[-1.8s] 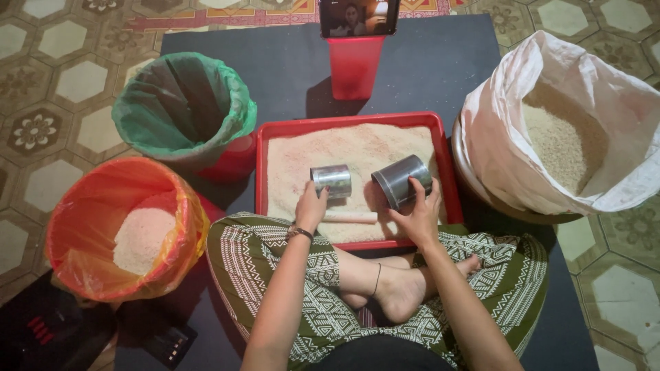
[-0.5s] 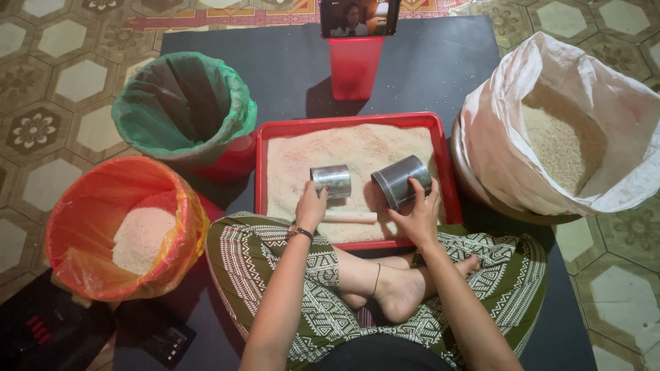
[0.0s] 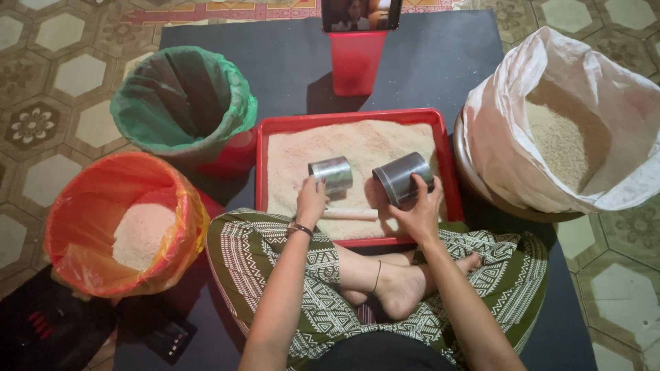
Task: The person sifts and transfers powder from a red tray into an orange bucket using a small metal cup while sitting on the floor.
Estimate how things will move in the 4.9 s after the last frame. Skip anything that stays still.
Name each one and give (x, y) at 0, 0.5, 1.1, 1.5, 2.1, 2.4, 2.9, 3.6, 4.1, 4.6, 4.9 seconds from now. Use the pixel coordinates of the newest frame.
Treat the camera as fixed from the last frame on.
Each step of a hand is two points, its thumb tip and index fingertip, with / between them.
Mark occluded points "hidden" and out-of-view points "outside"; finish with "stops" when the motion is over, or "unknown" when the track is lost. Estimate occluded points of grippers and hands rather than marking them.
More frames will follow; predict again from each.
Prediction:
small shiny metal cup: (331, 174) (334, 179) (347, 172) (348, 170) (347, 170) (347, 172) (347, 172) (347, 172) (347, 172) (338, 170) (249, 160)
large dark metal can: (402, 178) (401, 163) (408, 148) (378, 145) (415, 156) (419, 168) stops
white leveling stick: (349, 214) (349, 214) (349, 214) (349, 214) (349, 214) (352, 215) (364, 203) (340, 152) (360, 190) (352, 205) (352, 205)
left hand: (323, 182)/(324, 184) (327, 185)/(329, 187) (350, 189)/(358, 184) (351, 189)/(347, 200) (360, 192)/(354, 183) (359, 222)/(355, 212) (364, 210)/(364, 198) (342, 160)/(338, 148) (362, 194)/(359, 180) (340, 184)/(341, 181) (250, 186)/(252, 183)
right hand: (386, 207)/(413, 174) (380, 188)/(407, 159) (397, 167)/(436, 143) (367, 181)/(388, 146) (396, 186)/(424, 155) (401, 195)/(428, 167) stops

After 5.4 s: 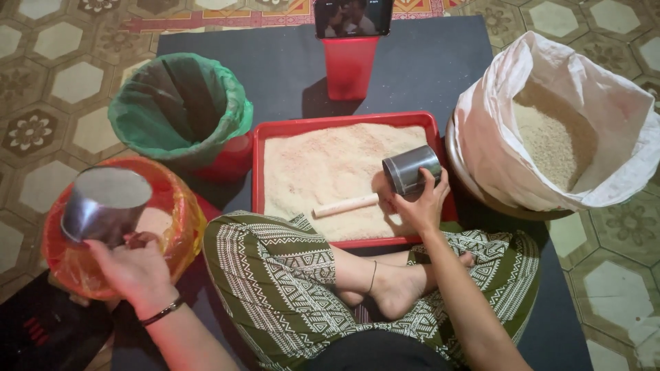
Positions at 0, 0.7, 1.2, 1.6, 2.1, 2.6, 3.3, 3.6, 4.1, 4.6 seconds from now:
small shiny metal cup: (106, 205) (211, 155) (301, 169) (320, 177) (335, 180) (336, 174) (345, 174) stops
large dark metal can: (411, 170) (412, 171) (412, 170) (413, 171) (409, 170) (394, 171) (377, 146) (375, 146) (413, 163) (410, 171)
left hand: (92, 239)/(99, 223) (180, 182)/(193, 178) (288, 174)/(290, 175) (311, 178)/(312, 182) (327, 182)/(328, 188) (326, 182)/(327, 180) (345, 194)/(348, 192) (346, 197)/(350, 194) (350, 196)/(334, 180) (348, 218)/(338, 203)
right hand: (394, 197)/(420, 168) (393, 198)/(420, 169) (394, 197)/(421, 169) (394, 197)/(422, 169) (387, 194)/(418, 165) (379, 189)/(408, 162) (368, 181)/(387, 148) (366, 181)/(378, 150) (394, 192)/(424, 162) (393, 198)/(420, 168)

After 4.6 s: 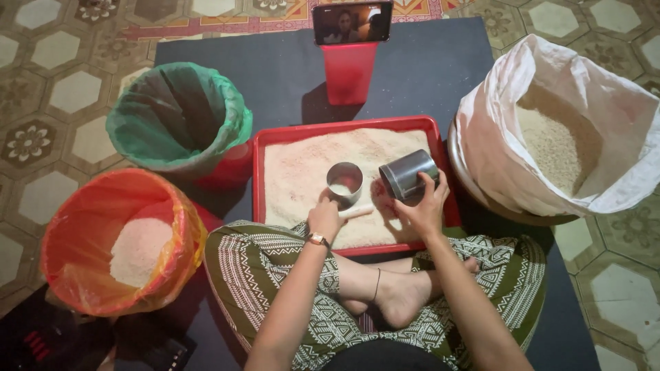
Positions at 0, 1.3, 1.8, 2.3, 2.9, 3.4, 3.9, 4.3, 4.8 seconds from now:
small shiny metal cup: (344, 182) (344, 182) (344, 182) (342, 180) (235, 169) (89, 219) (228, 164) (320, 154) (334, 155)
white leveling stick: (348, 213) (331, 173) (347, 187) (351, 215) stops
left hand: (347, 223)/(337, 208) (332, 184)/(326, 173) (343, 196)/(341, 186) (345, 200)/(346, 196) (230, 201)/(229, 197) (92, 252)/(105, 238) (214, 189)/(213, 183) (320, 161)/(320, 161) (342, 165)/(338, 168)

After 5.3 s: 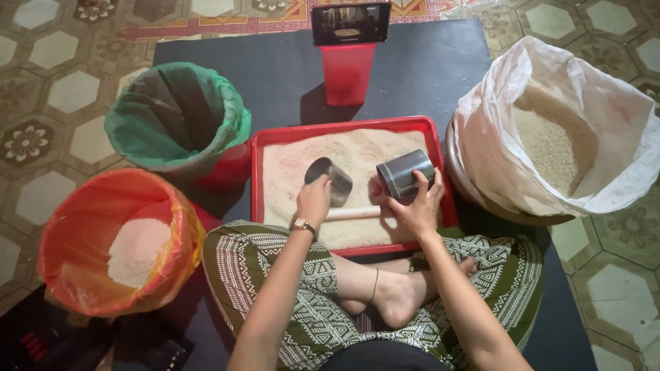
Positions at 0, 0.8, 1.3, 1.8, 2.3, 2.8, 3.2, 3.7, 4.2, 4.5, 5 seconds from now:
large dark metal can: (405, 174) (385, 175) (390, 169) (372, 152) (385, 156) (409, 181) (407, 179) stops
white leveling stick: (350, 213) (350, 213) (350, 213) (350, 213) (350, 213) (350, 213) (350, 213) (351, 216) (341, 170) (329, 153) (356, 195)
left hand: (330, 183)/(329, 185) (323, 186)/(326, 193) (336, 191)/(336, 186) (345, 201)/(350, 201) (346, 200)/(349, 196) (353, 197)/(352, 188) (359, 199)/(358, 187) (357, 217)/(358, 209) (347, 169)/(343, 162) (334, 156)/(329, 146) (357, 196)/(355, 184)
right hand: (387, 200)/(414, 171) (366, 199)/(392, 168) (382, 181)/(415, 161) (361, 189)/(381, 155) (374, 191)/(388, 160) (390, 206)/(417, 177) stops

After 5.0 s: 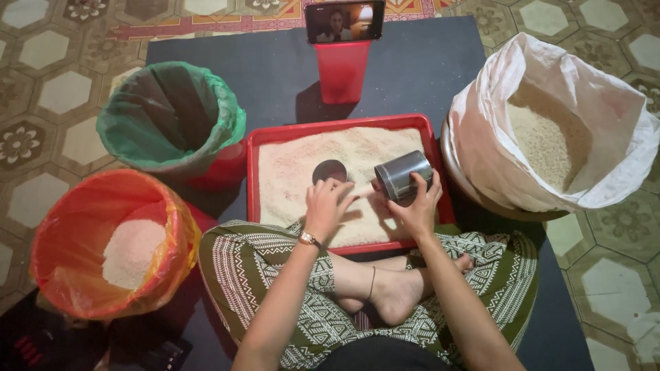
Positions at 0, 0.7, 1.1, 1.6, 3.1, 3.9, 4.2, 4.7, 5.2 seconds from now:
small shiny metal cup: (330, 175) (309, 171) (156, 190) (91, 225) (352, 165) (334, 182) (314, 174) (355, 180) (347, 181)
large dark metal can: (403, 175) (403, 175) (402, 175) (402, 176) (403, 179) (384, 176) (390, 171) (402, 145) (379, 140)
white leveling stick: (354, 194) (348, 216) stops
left hand: (354, 195)/(353, 183) (311, 187)/(310, 182) (164, 217)/(153, 212) (84, 255)/(97, 240) (358, 176)/(354, 177) (344, 191)/(342, 194) (314, 178)/(312, 181) (358, 199)/(358, 195) (342, 211)/(351, 187)
right hand: (387, 203)/(412, 173) (387, 203)/(411, 173) (387, 203)/(411, 173) (388, 204)/(411, 173) (386, 207)/(410, 176) (365, 198)/(391, 170) (376, 185)/(409, 164) (384, 170)/(425, 140) (365, 176)/(389, 141)

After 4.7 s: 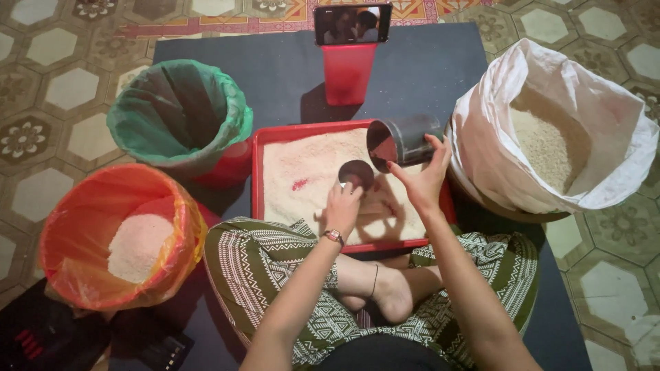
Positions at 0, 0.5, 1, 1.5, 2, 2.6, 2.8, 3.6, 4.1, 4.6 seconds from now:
large dark metal can: (404, 141) (382, 136) (379, 140) (407, 174) stops
white leveling stick: (361, 208) (361, 208) (361, 208) (355, 209) (358, 211) (349, 149) (349, 150) (359, 206) stops
left hand: (359, 196)/(359, 192) (343, 207)/(352, 183) (349, 209)/(343, 194) (352, 218)/(344, 205) (354, 217)/(348, 207) (344, 159)/(338, 148) (345, 158)/(341, 149) (353, 201)/(351, 187) (353, 199)/(350, 197) (351, 201)/(351, 200)
right hand: (387, 166)/(427, 136) (367, 172)/(392, 136) (372, 175)/(386, 148) (388, 200)/(414, 171) stops

